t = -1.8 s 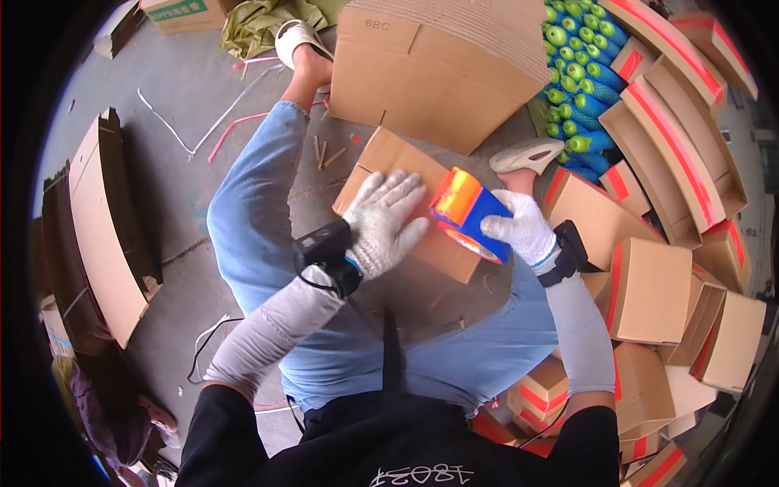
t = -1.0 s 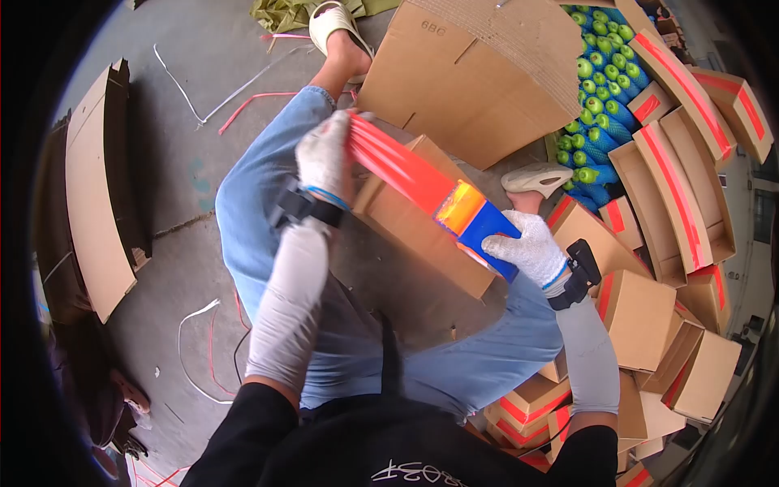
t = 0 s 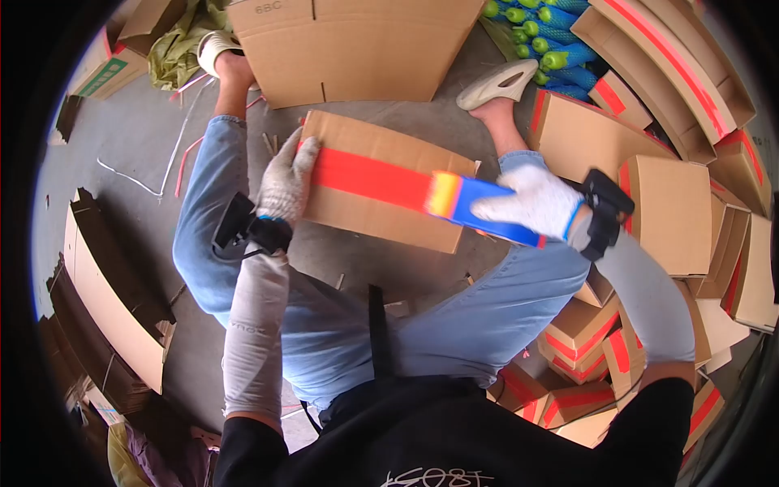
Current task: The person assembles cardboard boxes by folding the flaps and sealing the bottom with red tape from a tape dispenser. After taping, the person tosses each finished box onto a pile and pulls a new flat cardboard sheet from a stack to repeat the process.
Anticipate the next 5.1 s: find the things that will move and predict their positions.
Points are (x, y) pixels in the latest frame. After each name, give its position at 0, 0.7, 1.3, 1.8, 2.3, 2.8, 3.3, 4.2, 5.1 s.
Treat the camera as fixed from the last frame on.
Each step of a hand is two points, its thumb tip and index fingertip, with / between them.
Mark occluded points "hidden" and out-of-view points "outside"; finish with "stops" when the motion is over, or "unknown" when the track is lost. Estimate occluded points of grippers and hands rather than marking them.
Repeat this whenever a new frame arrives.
blue and orange tape dispenser: (477, 206) (462, 214) (481, 199) (714, 167) (459, 238) (550, 147) (472, 192) (501, 175) (570, 217)
small cardboard box: (383, 181) (375, 189) (368, 212) (649, 33) (541, 36) stops
small cardboard box: hidden hidden hidden hidden (368, 45) (409, 188) (358, 173) (381, 161) (355, 180)
left hand: (313, 141)/(304, 130) (306, 138)/(307, 139) (316, 220)/(300, 180) (552, 4)/outside (285, 22)/outside (306, 152)/(305, 126) (305, 143)/(263, 128) (333, 105)/(291, 81) (317, 209)/(299, 178)
right hand: (480, 211)/(512, 227) (446, 200)/(461, 205) (473, 217)/(479, 211) (703, 167)/(703, 171) (465, 252)/(453, 236) (515, 193)/(565, 158) (450, 251)/(495, 193) (466, 226)/(518, 190) (601, 240)/(579, 187)

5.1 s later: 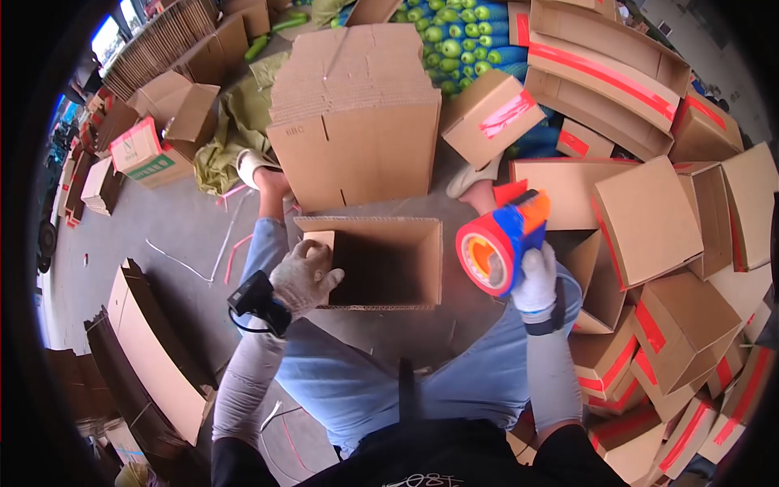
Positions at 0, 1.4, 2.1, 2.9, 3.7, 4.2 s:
blue and orange tape dispenser: (504, 243) (392, 292) (390, 260) (355, 260) (354, 262) (487, 280)
left hand: (340, 275)/(327, 256) (358, 278)/(342, 241) (307, 272)/(320, 252) (259, 252)/(273, 249) (325, 255)/(314, 243) (325, 251)/(321, 242)
right hand: (527, 250)/(510, 222) (412, 310)/(408, 290) (401, 265)/(392, 251) (361, 263)/(366, 259) (342, 263)/(369, 254) (479, 281)/(498, 270)

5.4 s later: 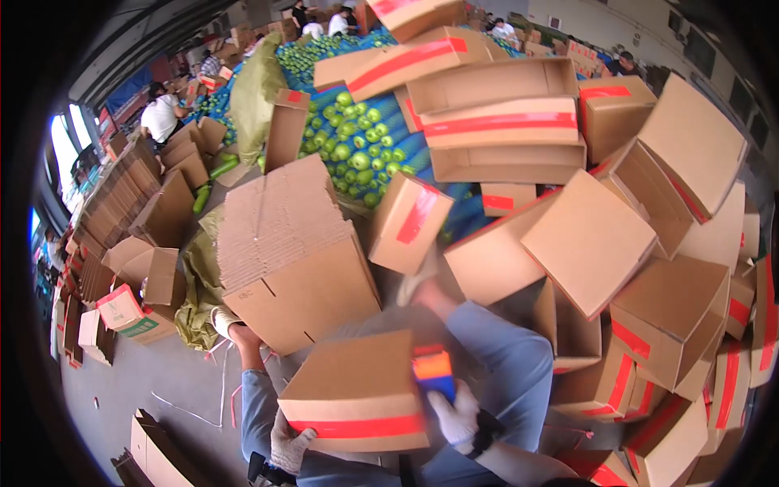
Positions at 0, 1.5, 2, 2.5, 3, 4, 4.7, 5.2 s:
blue and orange tape dispenser: (433, 373) (392, 345) (388, 385) (404, 381) (452, 344) (383, 374) (355, 356) (355, 364)
small cardboard box: (357, 392) (448, 165) stops
small cardboard box: hidden (342, 393) (327, 413) (346, 421) (346, 376) (337, 364) (331, 376) (315, 387)
left hand: (316, 431)/(293, 399) (316, 395)/(314, 380) (301, 404)/(262, 400) (298, 425)/(273, 392) (319, 388)/(302, 365) (333, 358)/(327, 337) (346, 389)/(325, 364) (305, 368)/(323, 357)
right hand: (433, 394)/(441, 384) (393, 376)/(403, 349) (396, 427)/(408, 381) (404, 405)/(429, 371) (452, 349)/(453, 337) (392, 387)/(388, 372) (357, 357)/(360, 350) (359, 365)/(359, 360)

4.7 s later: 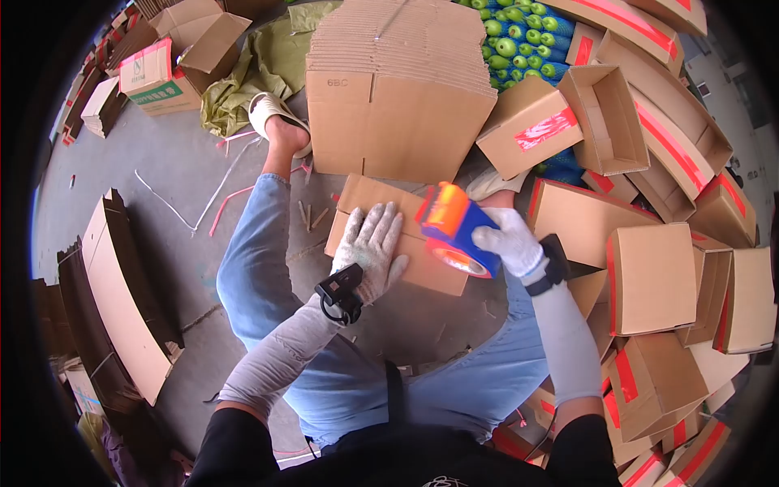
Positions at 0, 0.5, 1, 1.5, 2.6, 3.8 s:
blue and orange tape dispenser: (459, 230) (439, 236) (417, 229) (412, 226) (476, 276) (724, 267)
small cardboard box: (399, 235) (373, 239) (373, 239) (384, 239) (451, 230) (709, 162)
left hand: (403, 258)/(397, 216) (385, 210)/(415, 209) (278, 187)/(288, 186) (336, 197)/(329, 194) (351, 192)/(352, 197) (601, 92)/(592, 53)
right hand: (471, 235)/(461, 226) (446, 242)/(444, 234) (422, 229)/(422, 231) (416, 225)/(420, 227) (465, 267)/(478, 270) (728, 271)/(722, 264)

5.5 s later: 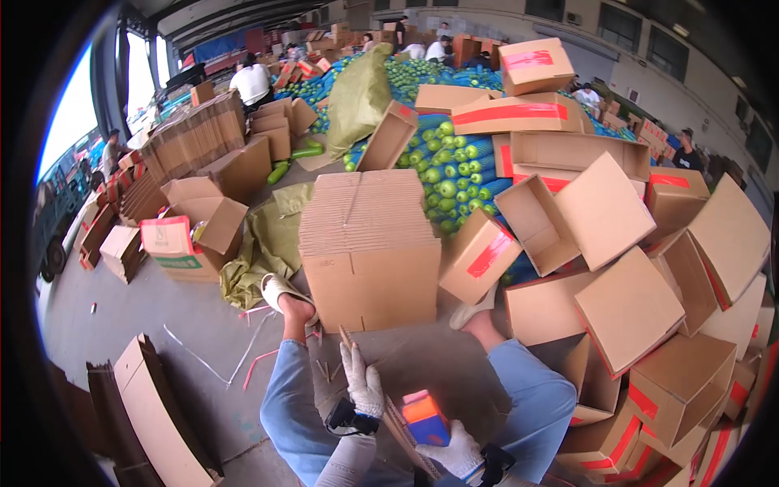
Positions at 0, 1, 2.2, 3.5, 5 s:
blue and orange tape dispenser: (425, 419) (481, 381) (496, 377) (419, 390) (380, 395)
small cardboard box: (389, 414) (389, 401) (398, 388) (399, 393) (407, 396)
left hand: (372, 371)/(357, 345) (331, 382)/(327, 349) (388, 405)/(371, 407) (381, 406)/(378, 388) (363, 388)/(351, 376)
right hand: (426, 445)/(445, 422) (459, 405)/(484, 383) (511, 361)/(491, 360) (430, 389)/(426, 380) (380, 395)/(399, 385)

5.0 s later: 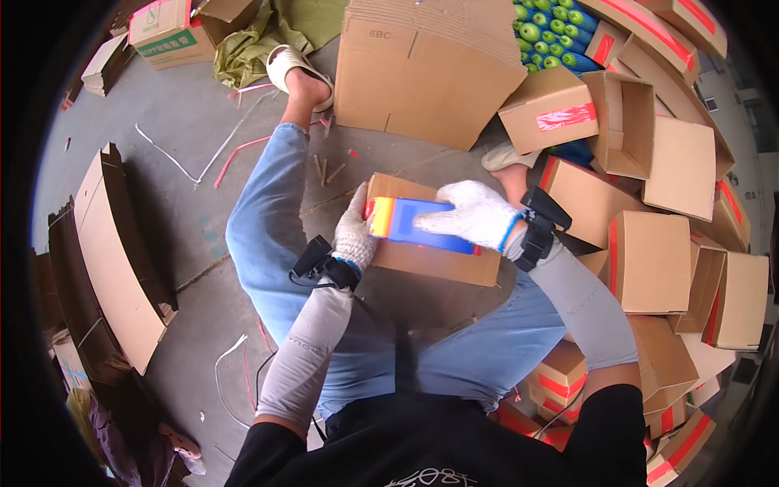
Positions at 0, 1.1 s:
blue and orange tape dispenser: (417, 224) (491, 258)
right hand: (422, 225)/(445, 217) (490, 257)/(498, 260)

